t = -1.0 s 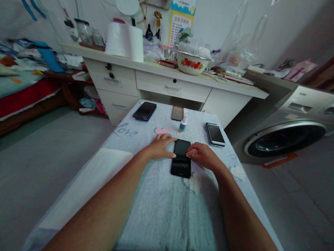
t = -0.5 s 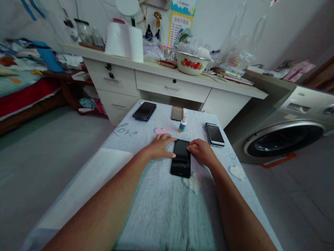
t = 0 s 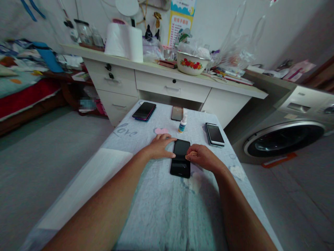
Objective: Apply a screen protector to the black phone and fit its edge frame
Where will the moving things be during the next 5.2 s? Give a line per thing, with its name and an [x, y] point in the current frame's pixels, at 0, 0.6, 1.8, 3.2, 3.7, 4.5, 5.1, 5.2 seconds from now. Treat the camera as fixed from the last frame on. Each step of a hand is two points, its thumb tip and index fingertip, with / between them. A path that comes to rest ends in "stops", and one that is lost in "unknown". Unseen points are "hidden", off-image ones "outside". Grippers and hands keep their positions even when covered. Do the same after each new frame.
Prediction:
right hand: [188, 157]/[188, 158] [188, 152]/[187, 152] [186, 150]/[185, 150] [186, 151]/[185, 151] [185, 151]/[184, 150] [185, 150]/[185, 150] [188, 149]/[187, 149] [190, 147]/[189, 148]

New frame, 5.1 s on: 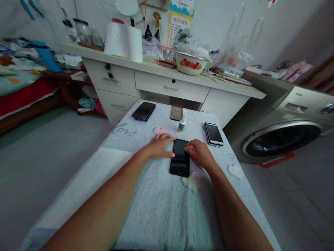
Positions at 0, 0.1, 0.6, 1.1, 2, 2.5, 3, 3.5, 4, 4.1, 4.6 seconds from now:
right hand: [187, 148]/[186, 148] [189, 147]/[188, 148] [190, 147]/[189, 148] [185, 149]/[183, 150] [187, 144]/[186, 145] [187, 145]/[185, 146] [178, 150]/[175, 152] [188, 143]/[186, 144] [190, 141]/[188, 143] [188, 142]/[186, 143] [175, 149]/[173, 150]

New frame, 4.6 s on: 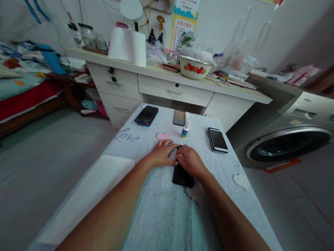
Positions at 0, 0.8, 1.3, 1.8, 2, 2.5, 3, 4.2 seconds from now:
left hand: [176, 165]/[179, 146] [176, 164]/[179, 146] [176, 164]/[177, 144] [177, 164]/[177, 144] [177, 164]/[177, 145] [177, 164]/[178, 145] [176, 165]/[178, 145] [173, 155]/[179, 146]
right hand: [178, 156]/[176, 158] [192, 146]/[190, 148] [190, 145]/[188, 147] [181, 143]/[180, 146] [180, 144]/[178, 147] [178, 158]/[176, 162] [187, 148]/[185, 149] [178, 157]/[176, 160]

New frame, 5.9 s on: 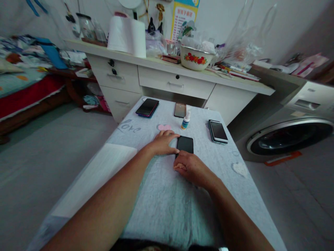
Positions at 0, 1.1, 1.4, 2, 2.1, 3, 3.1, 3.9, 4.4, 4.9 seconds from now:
right hand: [178, 167]/[176, 171] [186, 167]/[183, 172] [178, 167]/[177, 170] [195, 172]/[193, 174] [195, 171]/[194, 173] [193, 156]/[191, 156] [192, 161]/[190, 160] [189, 155]/[187, 155] [193, 143]/[192, 143] [192, 149]/[191, 149]

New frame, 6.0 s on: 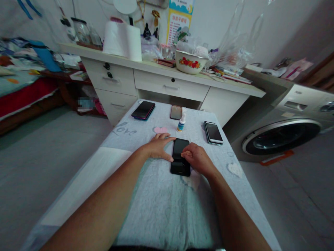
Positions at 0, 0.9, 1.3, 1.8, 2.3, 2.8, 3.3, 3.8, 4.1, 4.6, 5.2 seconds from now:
left hand: [172, 162]/[175, 139] [173, 161]/[175, 138] [173, 158]/[175, 138] [172, 158]/[175, 138] [171, 155]/[175, 138] [173, 154]/[175, 138] [172, 155]/[175, 138] [172, 155]/[175, 139] [172, 155]/[175, 139] [172, 147]/[173, 139] [175, 153]/[171, 158]
right hand: [183, 154]/[182, 154] [182, 154]/[179, 155] [177, 165]/[175, 167] [179, 151]/[178, 152] [181, 141]/[180, 143] [176, 151]/[175, 154] [177, 164]/[174, 168] [183, 169]/[180, 172] [188, 170]/[187, 172] [197, 158]/[194, 159] [196, 155]/[194, 158]

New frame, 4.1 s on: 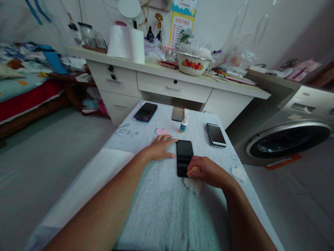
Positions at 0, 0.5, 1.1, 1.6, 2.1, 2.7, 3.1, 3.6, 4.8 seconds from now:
black smartphone: [185, 158] [185, 158] [185, 158] [186, 158] [187, 157] [190, 154] [198, 149] [214, 143] [217, 134]
left hand: [174, 157]/[177, 141] [174, 150]/[175, 141] [177, 156]/[172, 161] [178, 160]/[175, 163] [182, 160]/[179, 157] [184, 156]/[182, 153] [191, 151]/[192, 150] [206, 144]/[209, 144] [211, 135]/[212, 134]
right hand: [190, 174]/[189, 175] [199, 161]/[196, 162] [198, 158]/[196, 161] [197, 159]/[193, 160] [196, 159]/[193, 160] [198, 158]/[199, 163] [208, 152]/[206, 154] [223, 147]/[223, 151] [225, 138]/[225, 140]

